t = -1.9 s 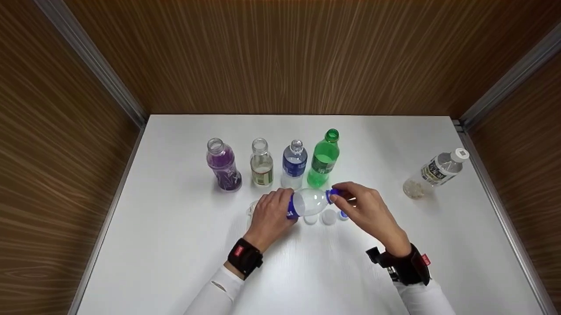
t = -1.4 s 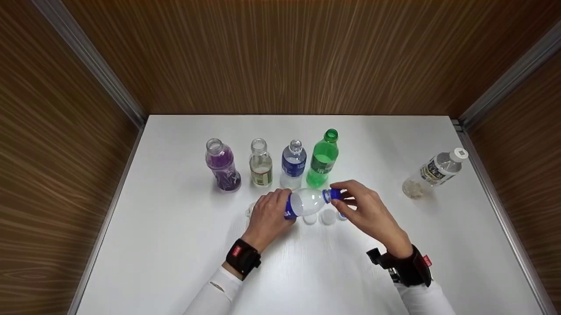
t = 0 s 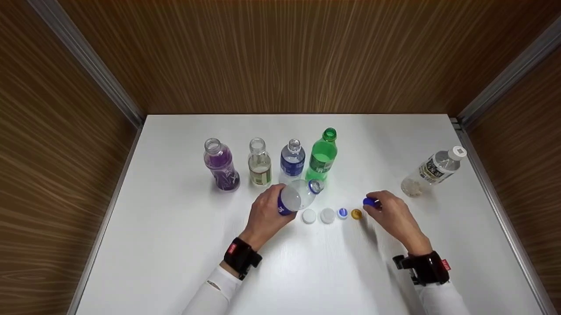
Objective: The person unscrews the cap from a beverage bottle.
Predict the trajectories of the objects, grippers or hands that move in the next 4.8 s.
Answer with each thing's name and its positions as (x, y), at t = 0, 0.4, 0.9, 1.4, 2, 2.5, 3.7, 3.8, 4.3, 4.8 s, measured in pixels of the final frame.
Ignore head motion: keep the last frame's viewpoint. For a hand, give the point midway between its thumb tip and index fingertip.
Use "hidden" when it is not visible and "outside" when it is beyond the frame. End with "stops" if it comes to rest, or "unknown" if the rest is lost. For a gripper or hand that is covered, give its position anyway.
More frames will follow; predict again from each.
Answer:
clear Pepsi bottle with blue label: (290, 199) (290, 200) (289, 200) (288, 199) (290, 201) (293, 202) (308, 202) (310, 201) (344, 184) (357, 170)
dark blue bottle cap: (370, 202) (372, 208) (370, 212) stops
left hand: (295, 197) (295, 198) (296, 198) (295, 199) (296, 199) (300, 200) (320, 195) (320, 194) (308, 195) (297, 196)
right hand: (371, 200) (374, 206) (372, 210) (371, 210) (371, 210) (361, 203) (312, 205) (314, 204) (343, 187) (355, 174)

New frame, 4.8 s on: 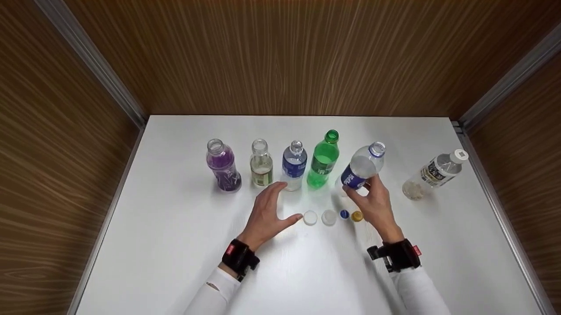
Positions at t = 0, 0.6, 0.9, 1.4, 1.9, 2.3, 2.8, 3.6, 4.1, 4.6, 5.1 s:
clear Pepsi bottle with blue label: (359, 172) (358, 162) stops
left hand: (298, 198) (294, 197) (294, 197) (294, 198) (294, 198) (293, 197) (292, 196) (289, 196) stops
right hand: (356, 176) (357, 168) (355, 166) (355, 167) (358, 167) (378, 172) (422, 174) (481, 168) (469, 167) (460, 164) (450, 162)

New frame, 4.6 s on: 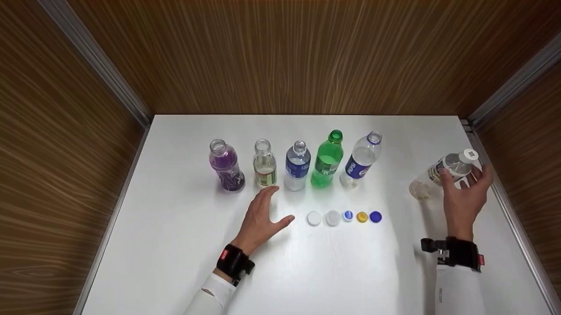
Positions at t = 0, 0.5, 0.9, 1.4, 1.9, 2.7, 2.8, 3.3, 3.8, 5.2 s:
clear bottle with black and white label: (442, 174) (442, 174) (443, 177) (428, 186) (400, 188) (342, 200) (337, 201) (322, 206) (320, 207) (299, 211)
white bottle cap with printed top: (470, 155) (470, 155) (474, 160) (467, 172) (436, 176) (372, 184) (366, 186) (344, 193) (340, 195) (333, 203)
left hand: (291, 200) (290, 200) (291, 200) (292, 201) (300, 200) (324, 199) (326, 199) (331, 201) (329, 202) (311, 205)
right hand: (469, 165) (458, 163) (458, 166) (446, 177) (416, 182) (360, 190) (354, 191) (334, 197) (331, 199) (334, 195)

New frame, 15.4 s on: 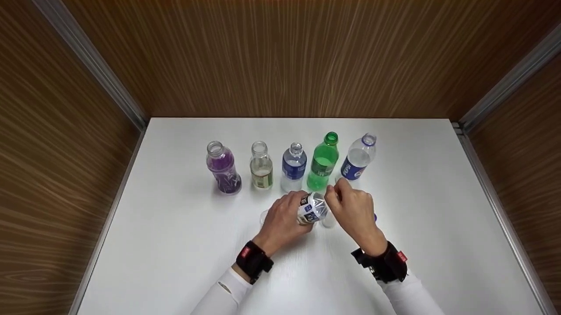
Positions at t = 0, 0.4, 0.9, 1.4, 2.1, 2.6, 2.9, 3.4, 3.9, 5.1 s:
clear bottle with black and white label: (302, 211) (304, 214) (305, 218) (306, 220) (305, 214) (306, 216) (306, 218) (307, 222) (304, 212) (307, 218)
left hand: (314, 207) (317, 211) (318, 215) (320, 221) (316, 211) (318, 213) (319, 217) (321, 224) (316, 209) (320, 216)
right hand: (339, 190) (338, 195) (339, 199) (338, 202) (340, 194) (340, 195) (340, 198) (338, 203) (342, 191) (340, 196)

